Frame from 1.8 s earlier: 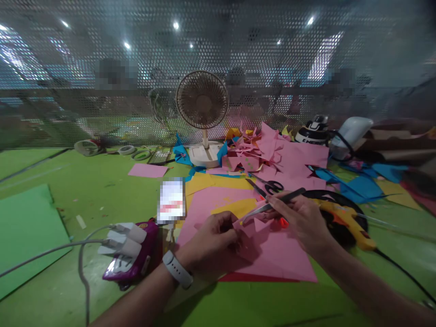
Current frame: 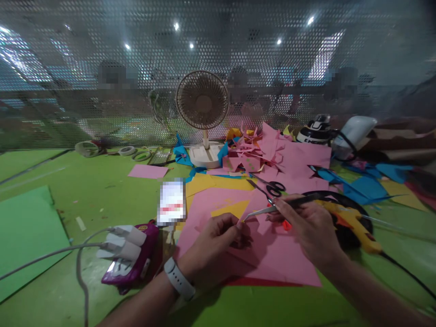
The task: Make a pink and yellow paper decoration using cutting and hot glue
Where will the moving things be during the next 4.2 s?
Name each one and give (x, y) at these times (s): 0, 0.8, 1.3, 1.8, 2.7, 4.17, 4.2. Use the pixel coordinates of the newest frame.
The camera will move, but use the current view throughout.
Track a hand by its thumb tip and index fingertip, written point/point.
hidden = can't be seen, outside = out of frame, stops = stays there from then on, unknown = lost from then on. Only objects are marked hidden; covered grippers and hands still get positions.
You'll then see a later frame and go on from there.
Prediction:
metal tweezers: (272, 208) (271, 215) (268, 225) (274, 224) (287, 199) (301, 276) (301, 276)
yellow hot glue gun: (350, 221) (350, 221) (350, 221) (350, 221) (350, 221) (359, 207) (359, 208)
small pink paper cutout: (240, 224) (247, 239) (246, 233) (246, 232) (246, 229) (238, 210) (239, 210)
left hand: (249, 224)/(248, 235) (257, 241)/(252, 252) (254, 235)/(248, 250) unknown
right hand: (276, 202)/(275, 202) (267, 221)/(256, 202) (260, 231)/(248, 211) (260, 226)/(250, 209) (279, 203)/(271, 192) (360, 219)/(350, 213) (359, 220)/(350, 214)

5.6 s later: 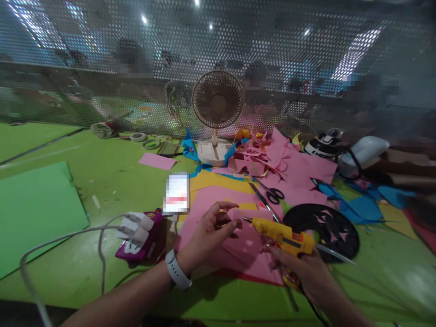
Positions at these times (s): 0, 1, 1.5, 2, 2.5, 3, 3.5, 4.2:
yellow hot glue gun: (286, 239) (286, 241) (286, 240) (286, 240) (287, 241) (287, 241) (287, 241) (296, 245)
right hand: (270, 248)/(268, 250) (268, 247)/(269, 252) (269, 247)/(268, 249) (268, 247)/(267, 244) (269, 246)/(266, 243) (268, 247)/(267, 245) (268, 249)/(267, 250) (277, 254)/(278, 255)

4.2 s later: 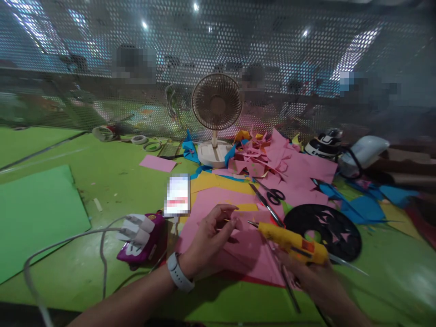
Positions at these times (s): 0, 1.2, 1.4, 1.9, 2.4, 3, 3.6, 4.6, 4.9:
metal tweezers: (286, 282) (286, 282) (285, 270) (294, 254) (265, 222) (248, 207) (250, 203) (266, 195) (268, 197)
yellow hot glue gun: (297, 245) (332, 230) stops
small pink paper cutout: (236, 217) (231, 208) (225, 202) (214, 192) (214, 194) (211, 192) (214, 195) (228, 207) (230, 211)
left hand: (238, 221)/(237, 210) (231, 211)/(234, 204) (227, 207)/(227, 197) (215, 197)/(214, 189) (215, 196)/(215, 190) (213, 194)/(213, 189) (215, 196)/(216, 191) (229, 210)/(229, 201) (233, 214)/(231, 206)
right hand: (279, 254)/(280, 256) (325, 248)/(334, 262) (278, 271)/(291, 277) (292, 251)/(283, 241) (262, 220)/(258, 223) (245, 210)/(241, 206) (247, 206)/(242, 205) (272, 198)/(269, 199) (272, 199)/(269, 199)

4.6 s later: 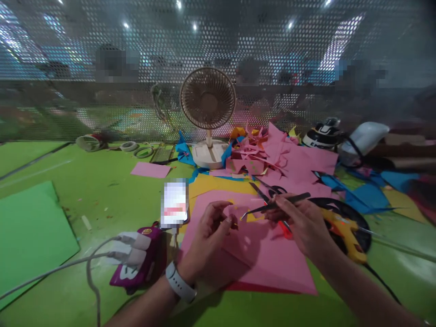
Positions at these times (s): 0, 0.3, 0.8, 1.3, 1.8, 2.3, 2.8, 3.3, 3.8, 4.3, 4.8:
metal tweezers: (275, 204) (277, 207) (277, 207) (277, 207) (276, 208) (278, 207) (278, 207) (278, 207) (279, 209) (279, 213) (277, 221)
small pink paper cutout: (230, 213) (232, 217) (233, 218) (233, 218) (234, 220) (234, 219) (234, 219) (234, 219) (235, 219) (238, 222) (237, 225)
tiny yellow paper piece: (241, 219) (242, 222) (243, 223) (243, 223) (242, 223) (241, 222) (241, 222) (241, 222) (241, 222) (245, 226) (246, 227)
left hand: (231, 217)/(231, 206) (236, 221)/(233, 211) (237, 223)/(235, 211) (239, 224)/(235, 212) (240, 226)/(236, 212) (238, 224)/(235, 211) (239, 224)/(234, 211) (239, 224)/(234, 211) (239, 224)/(233, 211) (241, 229)/(237, 216) (242, 230)/(236, 208)
right hand: (277, 200)/(274, 201) (277, 200)/(274, 200) (278, 202)/(274, 202) (277, 202)/(274, 202) (277, 203)/(273, 204) (278, 202)/(275, 202) (278, 202)/(275, 201) (278, 201)/(274, 202) (279, 202)/(277, 203) (263, 220)/(258, 210) (259, 222)/(255, 215)

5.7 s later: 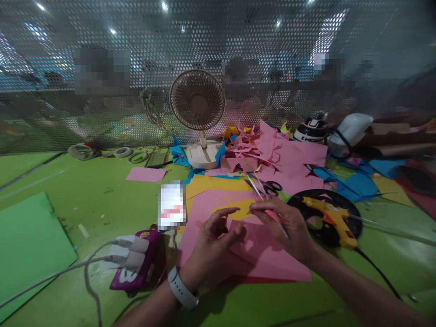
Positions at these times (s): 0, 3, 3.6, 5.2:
metal tweezers: (268, 203) (273, 254) stops
yellow hot glue gun: (335, 218) hidden (279, 211) (275, 218)
small pink paper cutout: (235, 225) (215, 205) (223, 208) (223, 207)
left hand: (242, 229)/(238, 210) (222, 212)/(215, 194) (223, 211)/(219, 198) (223, 213)/(219, 198)

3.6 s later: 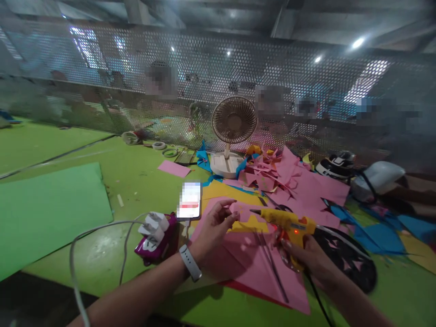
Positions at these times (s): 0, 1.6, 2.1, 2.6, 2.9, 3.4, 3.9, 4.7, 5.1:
metal tweezers: (275, 270) (275, 270) (275, 270) (275, 270) (275, 270) (275, 270) (275, 270) (275, 270) (268, 260)
yellow hot glue gun: (291, 226) (284, 235) (284, 234) (283, 234) (283, 234) (282, 236) (327, 242) (331, 249) (333, 251)
small pink paper cutout: (239, 212) (239, 211) (239, 210) (239, 210) (239, 210) (239, 210) (238, 208) (233, 203) (233, 203)
right hand: (282, 241)/(277, 238) (281, 260)/(276, 248) (278, 254)/(275, 247) (277, 249)/(275, 246) (274, 246)/(272, 244) (276, 251)/(273, 248) (315, 247)/(301, 243) unknown

